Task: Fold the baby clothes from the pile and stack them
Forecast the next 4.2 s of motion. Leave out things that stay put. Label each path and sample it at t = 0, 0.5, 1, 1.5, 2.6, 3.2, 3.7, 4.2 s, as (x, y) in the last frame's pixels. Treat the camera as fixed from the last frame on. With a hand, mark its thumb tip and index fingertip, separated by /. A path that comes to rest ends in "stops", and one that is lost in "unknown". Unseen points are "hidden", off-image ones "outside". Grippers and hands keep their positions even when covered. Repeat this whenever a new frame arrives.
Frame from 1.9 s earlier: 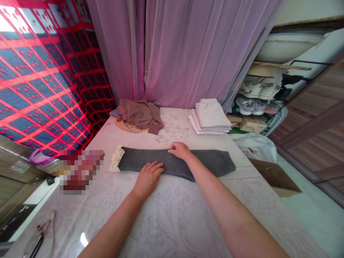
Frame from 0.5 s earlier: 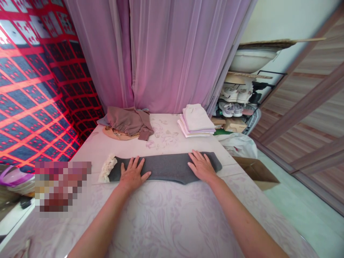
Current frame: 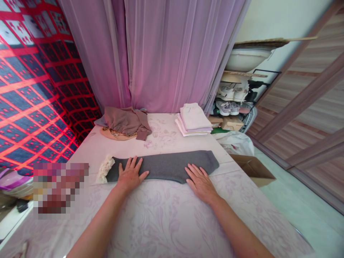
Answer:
dark gray baby leggings with white lace cuffs: (161, 166) (161, 166) (160, 164) (160, 165) (165, 168) (157, 167) (160, 166) (168, 164)
right hand: (188, 179)/(184, 169) (213, 166)/(213, 160) (211, 159)/(213, 163) (213, 158)/(214, 155) (197, 165)/(197, 158) (159, 173)/(158, 163) (160, 172)/(159, 163) (152, 167)/(147, 160)

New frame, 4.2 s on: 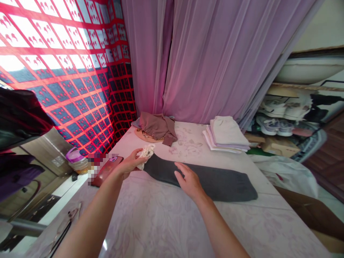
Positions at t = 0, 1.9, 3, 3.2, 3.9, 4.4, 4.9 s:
dark gray baby leggings with white lace cuffs: (193, 174) (188, 175) (181, 170) (181, 170) (186, 176) stops
left hand: (149, 157)/(144, 150) (174, 172)/(171, 166) (144, 172)/(146, 168) (142, 170)/(144, 170) (160, 170)/(157, 160) (138, 159)/(136, 154) (134, 165)/(128, 164)
right hand: (177, 172)/(173, 164) (172, 137)/(174, 125) (172, 185)/(169, 182) (172, 182)/(170, 181) (162, 180)/(162, 167) unknown

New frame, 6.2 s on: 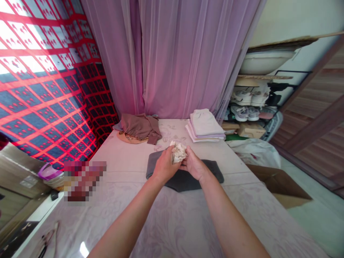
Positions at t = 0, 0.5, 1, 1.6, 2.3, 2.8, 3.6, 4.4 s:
dark gray baby leggings with white lace cuffs: (184, 179) (189, 172) (196, 172) (187, 173) (187, 173) (187, 173) (186, 174) (189, 170)
left hand: (179, 164)/(175, 146) (175, 165)/(174, 157) (186, 179)/(187, 171) (184, 173)/(180, 161) (168, 162)/(169, 156) (178, 159)/(178, 159) (169, 168)/(168, 165) (171, 183)/(171, 184)
right hand: (188, 146)/(176, 149) (206, 162)/(205, 153) (222, 163)/(222, 152) (192, 170)/(192, 161) (191, 171)/(192, 161) (191, 171)/(192, 161) (192, 170)/(192, 161) (191, 180)/(187, 178)

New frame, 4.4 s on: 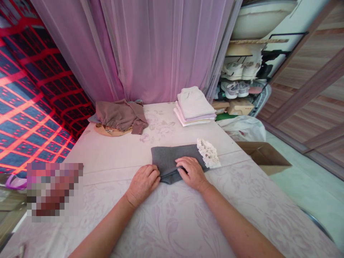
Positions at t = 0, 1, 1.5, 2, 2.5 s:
dark gray baby leggings with white lace cuffs: (178, 158) (187, 155) (187, 138) (153, 96) (166, 115)
left hand: (159, 177)/(159, 177) (162, 157)/(165, 158) (130, 155)/(130, 153) (117, 157)/(120, 153) (114, 158)/(117, 152)
right hand: (181, 169)/(177, 168) (162, 161)/(167, 157) (184, 131)/(178, 131) (159, 79)/(154, 78) (173, 130)/(165, 126)

